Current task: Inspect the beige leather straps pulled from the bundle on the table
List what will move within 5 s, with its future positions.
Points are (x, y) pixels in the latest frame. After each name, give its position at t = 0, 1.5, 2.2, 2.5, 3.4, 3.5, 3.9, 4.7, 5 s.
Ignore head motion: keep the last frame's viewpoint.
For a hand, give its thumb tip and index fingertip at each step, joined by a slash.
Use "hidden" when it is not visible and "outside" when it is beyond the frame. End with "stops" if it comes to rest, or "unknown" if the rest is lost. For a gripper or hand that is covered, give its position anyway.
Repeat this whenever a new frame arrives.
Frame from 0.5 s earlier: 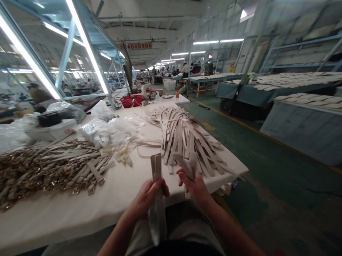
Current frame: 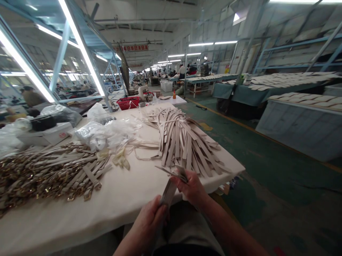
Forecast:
small bunch of beige leather straps: (180, 175) (176, 181) (183, 180) (183, 175) (183, 174) (183, 175) (183, 175) (151, 172) (154, 163)
narrow clear plastic sleeve: hidden hidden hidden hidden hidden (135, 139) (129, 135) (145, 189) (152, 192)
right hand: (171, 176)/(178, 183) (177, 175)/(163, 186) (180, 177)/(176, 186) (179, 173)/(176, 181) (177, 175)/(175, 185) (177, 175)/(175, 186) (178, 176)/(175, 186) (142, 180)/(147, 189) (145, 176)/(152, 179)

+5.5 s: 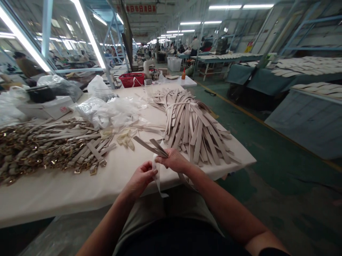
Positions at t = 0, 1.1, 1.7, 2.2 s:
small bunch of beige leather straps: (161, 151) (178, 153) (188, 187) (187, 179)
beige leather strap: hidden (171, 142) (176, 173) (175, 171)
narrow clear plastic sleeve: (157, 174) (149, 160) (163, 148) (170, 154)
left hand: (158, 171)/(156, 168) (158, 164)/(157, 169) (162, 155)/(163, 159) (176, 171)/(178, 178)
right hand: (156, 160)/(159, 163) (174, 152)/(170, 158) (184, 189)/(188, 199) (179, 180)/(179, 193)

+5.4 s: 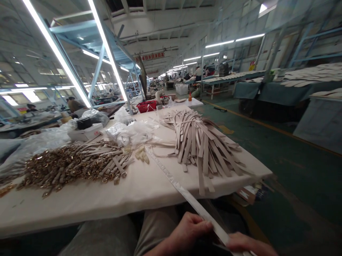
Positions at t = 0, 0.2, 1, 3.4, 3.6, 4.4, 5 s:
small bunch of beige leather straps: hidden (228, 233) (240, 222) (194, 167) (194, 169) (192, 174) (174, 167)
beige leather strap: (206, 215) (199, 207) (170, 197) hidden hidden hidden hidden
narrow clear plastic sleeve: (176, 185) (172, 181) (175, 210) hidden hidden hidden hidden
narrow clear plastic sleeve: hidden hidden hidden hidden hidden (156, 135) (160, 158)
left hand: (211, 221)/(217, 237) (208, 215)/(215, 230) (154, 150)/(157, 148) unknown

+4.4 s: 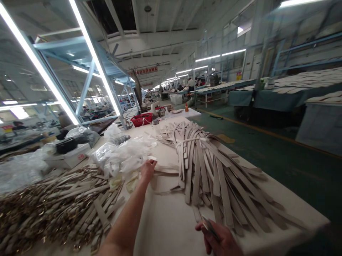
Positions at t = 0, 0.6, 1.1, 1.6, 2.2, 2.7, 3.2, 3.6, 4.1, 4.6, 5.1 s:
small bunch of beige leather straps: (211, 230) (183, 222) (183, 227) (191, 243) (183, 199) (175, 205) (208, 243) (239, 237) (177, 187) (185, 176) (182, 176)
narrow clear plastic sleeve: (152, 158) (159, 206) (165, 222) (172, 232) (160, 196) (160, 193) (171, 210) (158, 193) (170, 198) (174, 211) (171, 201)
left hand: (156, 162)/(156, 164) (167, 253)/(168, 237) (146, 225)/(156, 220) (147, 181)/(148, 181) (161, 188)/(158, 183) (154, 171)/(151, 168) (145, 168)/(144, 168) (151, 175)/(151, 170) (165, 177)/(169, 177) (166, 241)/(170, 246) (156, 228)/(159, 221)
right hand: (202, 226)/(196, 231) (170, 223)/(174, 240) (170, 226)/(180, 241) (184, 252)/outside (166, 209)/(168, 200) (170, 221)/(169, 224) outside (223, 238)/(212, 243) (168, 195)/(172, 200) (173, 176)/(173, 181) (169, 174)/(169, 180)

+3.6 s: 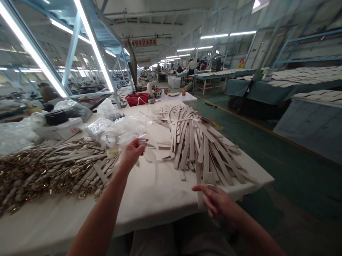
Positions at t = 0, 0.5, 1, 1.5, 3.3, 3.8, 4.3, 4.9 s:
small bunch of beige leather straps: (211, 185) (170, 152) (177, 146) (174, 147) (184, 194) (198, 206) (178, 194) (180, 191)
narrow clear plastic sleeve: (153, 158) (163, 160) (165, 170) (163, 165) hidden (166, 144) (166, 156) (166, 155)
left hand: (148, 143)/(147, 141) (161, 143)/(163, 145) (157, 188)/(160, 192) (149, 183)/(152, 179) unknown
right hand: (200, 185)/(191, 191) (161, 157)/(165, 161) (167, 145)/(166, 149) (163, 145)/(162, 150) (179, 196)/(176, 217) (192, 207)/(188, 230) (168, 206)/(174, 212) (168, 200)/(171, 204)

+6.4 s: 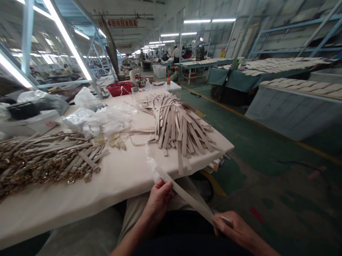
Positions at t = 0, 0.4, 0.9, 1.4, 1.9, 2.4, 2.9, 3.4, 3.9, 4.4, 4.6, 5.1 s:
small bunch of beige leather straps: (190, 199) (202, 182) (283, 252) (243, 229) (239, 227) (228, 221) (230, 230) (228, 222) (231, 219) (227, 204) (235, 211) (232, 209)
narrow clear plastic sleeve: (151, 162) (164, 158) (253, 198) (215, 186) (215, 187) (227, 197) (229, 205) (242, 175) (226, 192) (216, 176) (206, 180) (209, 182)
left hand: (173, 183)/(172, 181) (207, 178)/(205, 174) (284, 236)/(278, 230) (225, 200)/(226, 199) (226, 203)/(220, 205) (234, 218)/(223, 223) (236, 221)/(223, 224) (235, 222)/(222, 223) (222, 198)/(218, 202) (219, 193)/(215, 196) (218, 191)/(216, 194) (214, 188)/(214, 190)
right hand: (211, 215)/(218, 238) (209, 205)/(202, 216) outside (252, 238)/outside (249, 207)/(240, 218) (235, 180)/(224, 174) (226, 196)/(221, 196) (239, 178)/(231, 179) (239, 237)/(232, 239) (231, 210)/(233, 224) (243, 218)/(247, 234) (233, 207)/(238, 220)

